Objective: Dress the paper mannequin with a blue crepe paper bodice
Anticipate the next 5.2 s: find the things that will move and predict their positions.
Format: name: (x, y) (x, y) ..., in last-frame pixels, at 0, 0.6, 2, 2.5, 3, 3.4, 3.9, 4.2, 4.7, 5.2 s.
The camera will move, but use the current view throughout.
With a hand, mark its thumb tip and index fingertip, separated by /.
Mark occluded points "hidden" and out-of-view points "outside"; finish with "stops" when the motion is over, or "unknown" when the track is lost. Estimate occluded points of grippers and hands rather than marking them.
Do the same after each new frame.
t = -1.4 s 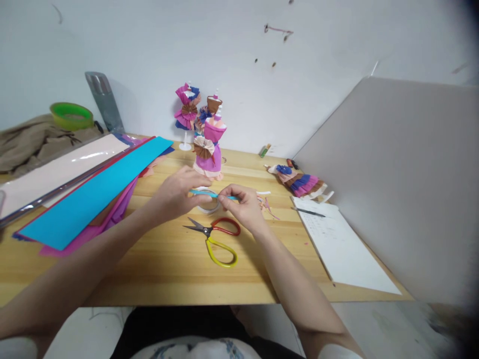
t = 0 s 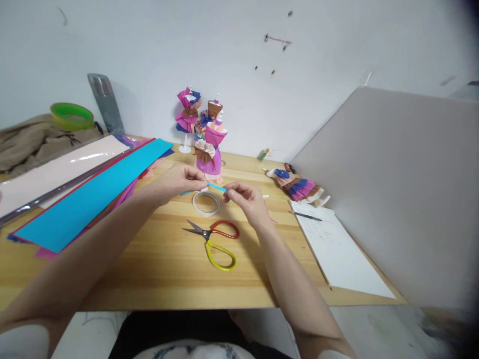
narrow blue crepe paper strip: (210, 185) (213, 198) (203, 137) (207, 140) (208, 142) (207, 141) (208, 142) (209, 143) stops
left hand: (208, 187)/(206, 189) (210, 196)/(209, 200) (201, 135)/(201, 139) (202, 134)/(205, 134) (202, 137)/(204, 135) (202, 139)/(205, 136) (201, 141)/(205, 139) (202, 140)/(205, 140) (204, 131)/(205, 134) (210, 145)/(206, 147)
right hand: (224, 193)/(224, 194) (216, 254)/(207, 228) (215, 144)/(211, 149) (217, 147)/(214, 151) (215, 149)/(216, 154) (213, 147)/(218, 158) (217, 145)/(222, 155) (219, 145)/(221, 154) (218, 143)/(221, 153) (218, 140)/(222, 151)

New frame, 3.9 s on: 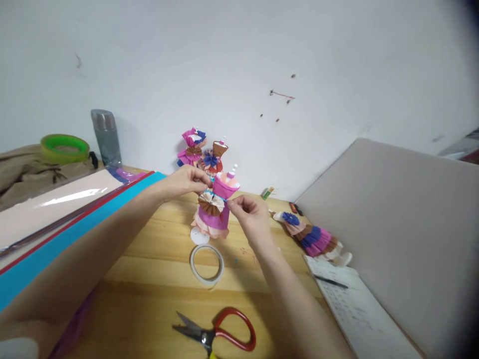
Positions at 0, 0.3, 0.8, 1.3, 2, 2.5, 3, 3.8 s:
narrow blue crepe paper strip: (216, 194) (218, 195) (217, 195) (221, 197) (219, 197) (223, 203) stops
left hand: (208, 191)/(212, 189) (209, 191)/(213, 191) (213, 183)/(213, 185) (219, 199)/(214, 200) (207, 184)/(209, 189) (207, 191)/(202, 195) (206, 196)/(203, 199) (206, 199)/(203, 202)
right hand: (228, 201)/(232, 211) (230, 201)/(231, 210) (229, 199)/(232, 210) (229, 196)/(232, 208) (227, 205)/(227, 216) (226, 208)/(229, 219) (227, 214)/(225, 221) (228, 210)/(226, 216)

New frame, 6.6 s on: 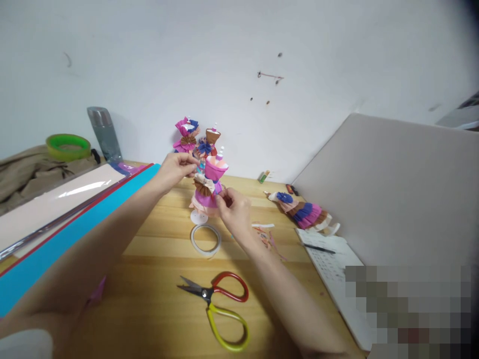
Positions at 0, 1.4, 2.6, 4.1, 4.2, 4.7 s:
narrow blue crepe paper strip: (204, 172) (212, 233) (206, 235) (203, 249) stops
left hand: (199, 168)/(200, 166) (211, 237)/(204, 242) (203, 245)/(198, 249) (200, 252)/(198, 252) (201, 246)/(202, 241) (203, 248)/(198, 251)
right hand: (218, 196)/(218, 203) (223, 230)/(229, 234) (212, 244)/(217, 248) (210, 250)/(210, 254) (212, 248)/(212, 251) (209, 248)/(211, 250)

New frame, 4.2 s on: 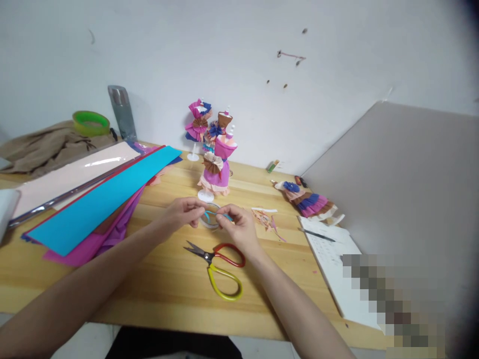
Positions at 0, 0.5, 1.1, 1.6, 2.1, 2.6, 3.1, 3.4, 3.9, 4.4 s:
narrow blue crepe paper strip: (208, 213) (208, 214) (208, 216) (205, 215) (198, 206) (196, 214) (193, 212) (181, 193) (208, 165) (219, 154)
red and yellow handled scissors: (216, 261) (216, 261) (216, 261) (216, 261) (216, 261) (215, 262) (228, 242) (216, 256) stops
left hand: (207, 212)/(207, 211) (208, 213)/(203, 218) (208, 216)/(204, 222) (206, 215)/(203, 216) (199, 205)/(194, 209) (194, 212)/(190, 216) (190, 209)/(187, 214) (181, 190)/(179, 195) (205, 162)/(203, 166) (214, 154)/(215, 159)
right hand: (216, 215)/(216, 219) (214, 215)/(215, 218) (212, 217)/(211, 222) (211, 219)/(210, 224) (223, 213)/(224, 220) (233, 275)/(215, 247) (224, 269)/(224, 246) (225, 263)/(209, 248) (216, 190)/(220, 176) (224, 156)/(219, 161)

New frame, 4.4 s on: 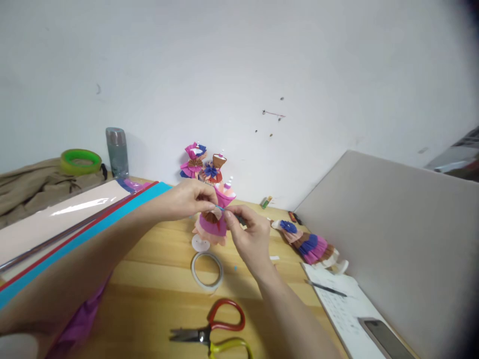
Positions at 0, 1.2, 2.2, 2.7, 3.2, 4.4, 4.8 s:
narrow blue crepe paper strip: (220, 208) (215, 200) (214, 210) (212, 213) (211, 212) (215, 211) (215, 213)
left hand: (214, 209)/(215, 213) (211, 196)/(210, 194) (210, 203)/(209, 202) (202, 212)/(204, 210) (201, 210)/(200, 213) (203, 218)/(207, 221) (205, 221)/(201, 225)
right hand: (226, 212)/(220, 216) (226, 215)/(222, 220) (224, 221)/(220, 226) (223, 223)/(221, 228) (226, 219)/(223, 225) (216, 196)/(219, 188) (221, 195)/(223, 189)

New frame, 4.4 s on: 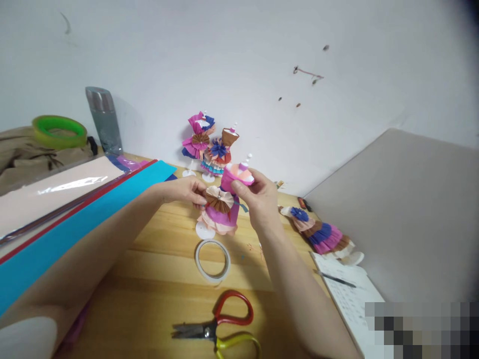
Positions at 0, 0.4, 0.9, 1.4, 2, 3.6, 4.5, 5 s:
narrow blue crepe paper strip: (223, 197) (224, 199) (225, 199) (227, 200) (235, 204) (230, 205) (225, 206) (222, 208)
left hand: (208, 206)/(213, 209) (211, 209)/(206, 213) (210, 209)/(205, 212) (202, 199)/(206, 193) (226, 196)/(219, 196) (225, 195)/(219, 193) (219, 186)/(218, 190) (207, 207)/(206, 208)
right hand: (229, 181)/(231, 170) (235, 180)/(236, 171) (238, 179)/(239, 172) (254, 189)/(255, 178) (239, 213)/(239, 207) (236, 215)/(234, 219) (232, 226)/(233, 231) (231, 223)/(231, 231)

